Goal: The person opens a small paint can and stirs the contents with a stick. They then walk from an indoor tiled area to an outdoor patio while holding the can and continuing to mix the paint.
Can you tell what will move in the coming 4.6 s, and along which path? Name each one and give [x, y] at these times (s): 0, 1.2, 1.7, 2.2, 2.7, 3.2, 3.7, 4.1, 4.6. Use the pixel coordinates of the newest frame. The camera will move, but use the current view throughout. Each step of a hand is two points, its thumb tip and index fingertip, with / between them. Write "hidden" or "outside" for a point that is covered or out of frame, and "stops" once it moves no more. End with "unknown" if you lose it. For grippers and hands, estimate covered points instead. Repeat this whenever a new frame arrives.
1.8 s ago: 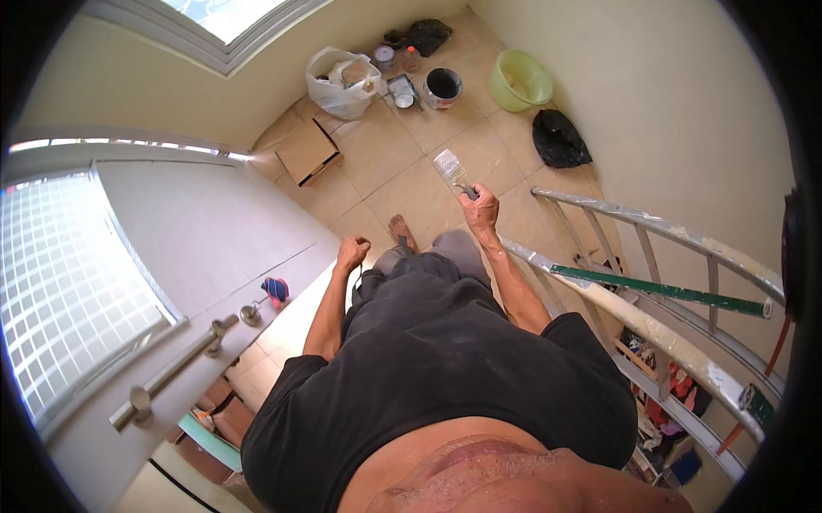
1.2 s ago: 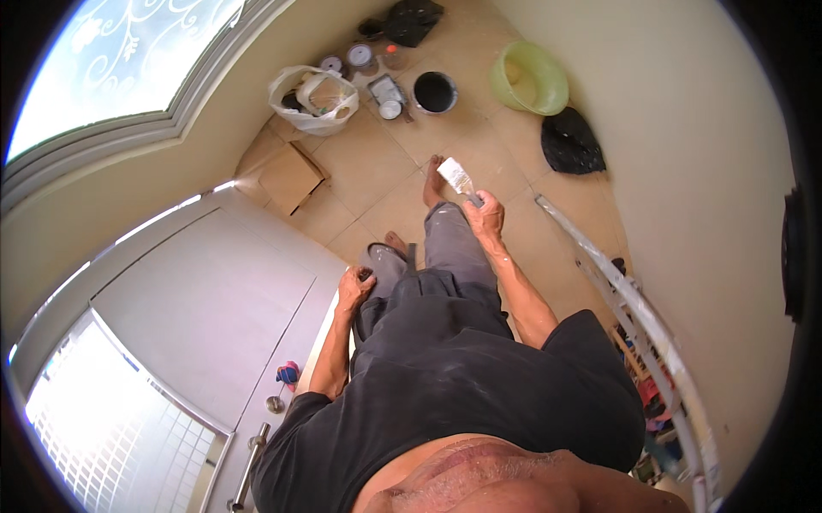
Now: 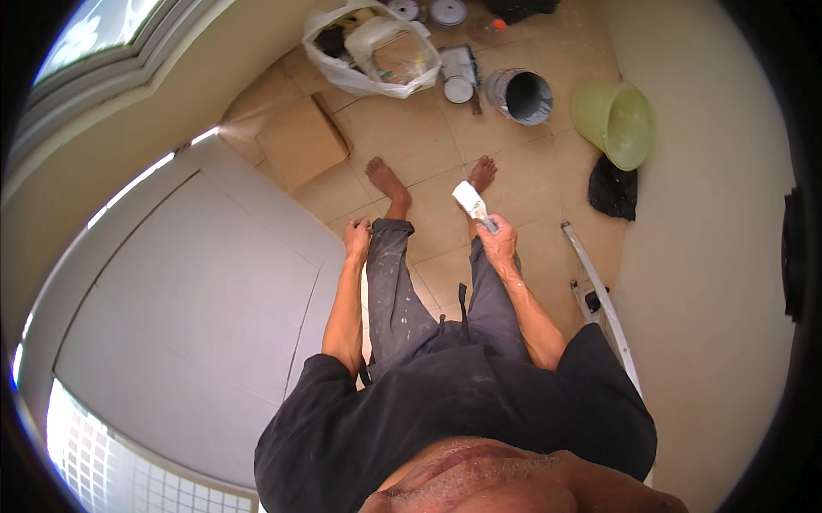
paint brush with grey handle: [477, 208] [506, 209] [495, 209] [486, 210] [485, 214] [487, 211] [511, 184] [510, 128] [473, 76]
white plastic bag of supplies: [374, 49] [374, 49] [374, 49] [374, 49] [367, 49] [358, 48] [348, 51] [371, 44] [371, 44]
left hand: [368, 219]/[367, 217] [412, 171]/[401, 160] [360, 85]/[350, 66] [352, 92]/[340, 78] [345, 52]/[334, 43] [309, 43]/[304, 39] [325, 60]/[296, 45] [434, 159]/[425, 149] [470, 159]/[456, 154]
right hand: [479, 225]/[484, 222] [506, 224]/[509, 226] [495, 224]/[497, 225] [485, 225]/[489, 231] [482, 229]/[487, 236] [485, 225]/[490, 233] [509, 204]/[512, 208] [514, 148]/[520, 143] [479, 89]/[486, 84]

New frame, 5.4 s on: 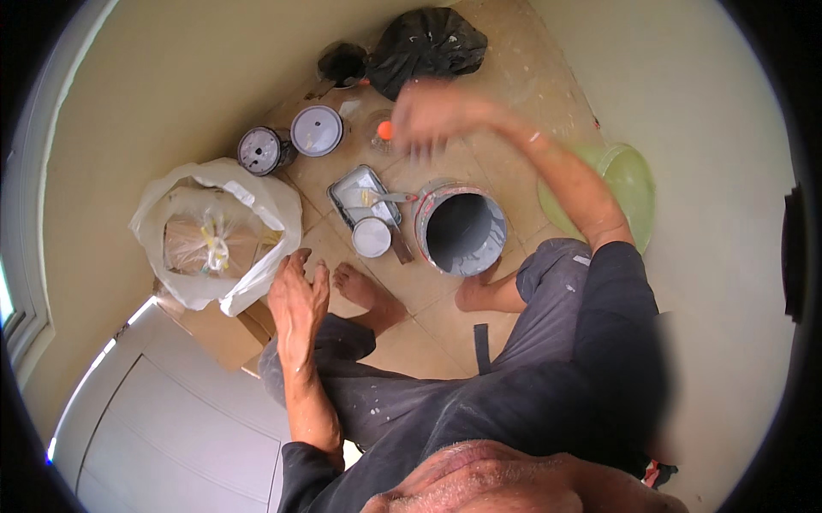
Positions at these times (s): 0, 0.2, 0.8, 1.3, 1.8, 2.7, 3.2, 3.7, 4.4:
black plastic bag: [428, 47] [437, 59] [436, 54] [437, 59] [440, 47] [445, 62] [437, 58] [431, 53] [431, 53]
left hand: [317, 263]/[305, 255] [313, 257]/[304, 255] [356, 192]/[348, 167] [432, 52]/[419, 45] [425, 61]/[401, 41] [428, 97]/[425, 79] [424, 122]/[416, 114] [330, 3]/[313, 8] [344, 13]/outside
right hand: [399, 142]/[410, 152] [439, 23]/[448, 19] [448, 54]/[440, 46] [453, 40]/[449, 33] [461, 12]/[469, 17] [462, 96]/[463, 81] [472, 80]/[450, 46] [498, 87]/[488, 41] [592, 227]/[606, 234]

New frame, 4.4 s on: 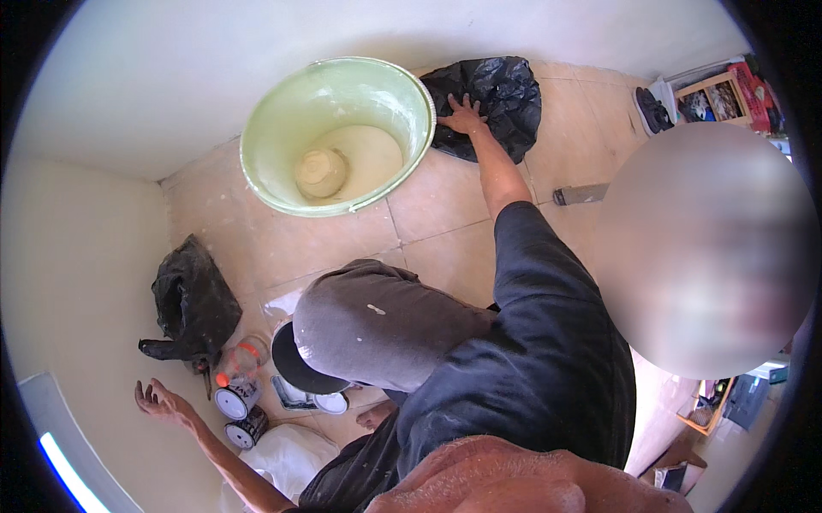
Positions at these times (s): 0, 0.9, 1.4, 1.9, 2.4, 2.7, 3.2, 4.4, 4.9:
left hand: [150, 378]/[139, 381] [256, 437]/[249, 430] [313, 433]/[309, 430] outside unknown
right hand: [430, 119]/[450, 95] [238, 343]/[228, 327] [298, 356]/[294, 339] [399, 376]/[393, 365] [534, 157]/[538, 139] [421, 475]/[421, 437] outside unknown

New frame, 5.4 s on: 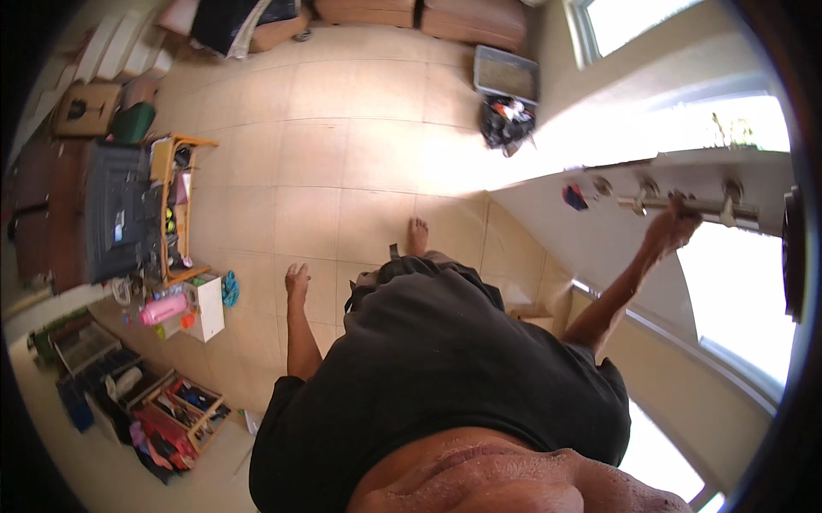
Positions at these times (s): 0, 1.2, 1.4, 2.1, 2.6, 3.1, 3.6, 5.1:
white door with glass panel and steel handle: [674, 256] [661, 378] [657, 392] [657, 392] [693, 219] [681, 265] [644, 401] [597, 463]
left hand: [305, 265]/[295, 264] [359, 354]/[361, 357] [389, 362]/[395, 363] [690, 15]/outside [691, 16]/[689, 18] [683, 32]/[664, 18] [735, 280]/[719, 216] outside/[585, 512]
right hand: [677, 192]/[685, 204] [335, 200]/[340, 187] [305, 188]/[309, 177] [310, 398]/[308, 398] [423, 436]/[423, 437] [410, 430]/[406, 430] [410, 437]/[407, 435] [398, 433]/[395, 432]

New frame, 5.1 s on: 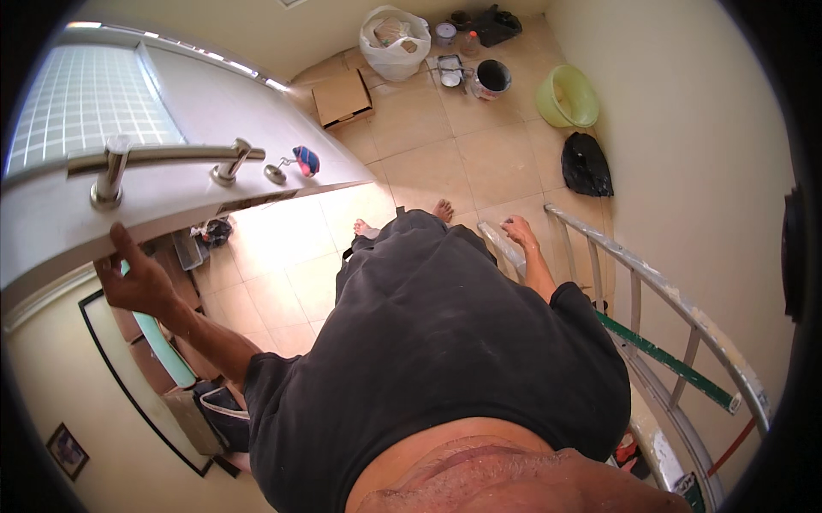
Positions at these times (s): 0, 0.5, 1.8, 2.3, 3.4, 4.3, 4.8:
white door with glass panel and steel handle: [173, 135] [179, 110] [186, 90] [187, 113] [179, 286] stops
left hand: [116, 224]/[111, 234] [130, 166]/[121, 185] [254, 102]/[181, 87] [280, 109]/[203, 108] [444, 139]/[438, 144] [447, 103]/[437, 104] [434, 81]/[425, 82]
right hand: [500, 224]/[505, 225] [501, 224]/[504, 226] [495, 175]/[499, 177] [497, 125]/[503, 125] [541, 123]/[537, 121] [477, 56]/[471, 47] [448, 70]/[444, 66]

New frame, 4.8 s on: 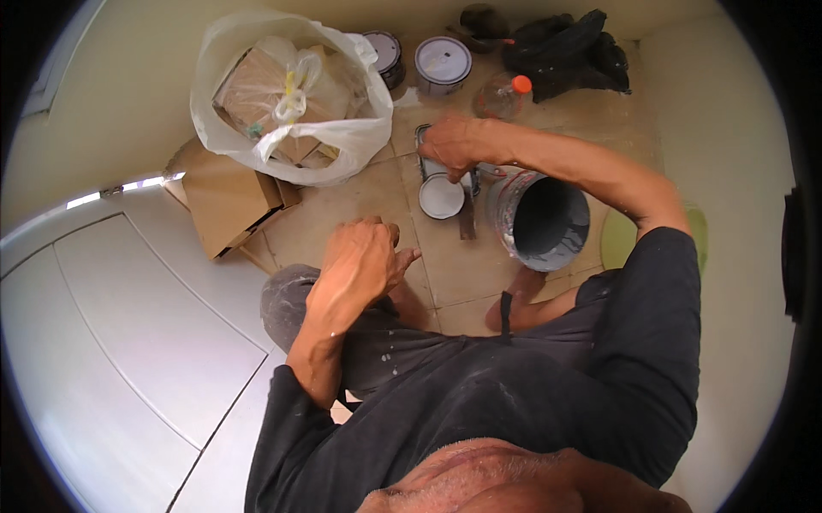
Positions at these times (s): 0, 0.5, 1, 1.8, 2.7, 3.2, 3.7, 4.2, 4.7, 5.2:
small paint can with white lid: [441, 196] [436, 204] [437, 204] [368, 53] hidden hidden hidden hidden hidden hidden
left hand: [411, 251]/[386, 243] [393, 250]/[370, 241] [389, 244]/[378, 237] [378, 248]/[371, 241] [283, 178]/[270, 167] [296, 178]/[264, 128] [271, 191]/[247, 131] [270, 194]/[247, 131] [275, 194]/[249, 131] [277, 196]/[248, 133]
right hand: [455, 170]/[447, 154] [456, 214]/[424, 179] [455, 220]/[412, 188] [359, 110]/[375, 26] [301, 146]/[332, 100] [427, 67]/[447, 46] [416, 78]/[449, 42] [418, 77]/[450, 41] [418, 78]/[454, 36] [417, 79]/[452, 35]

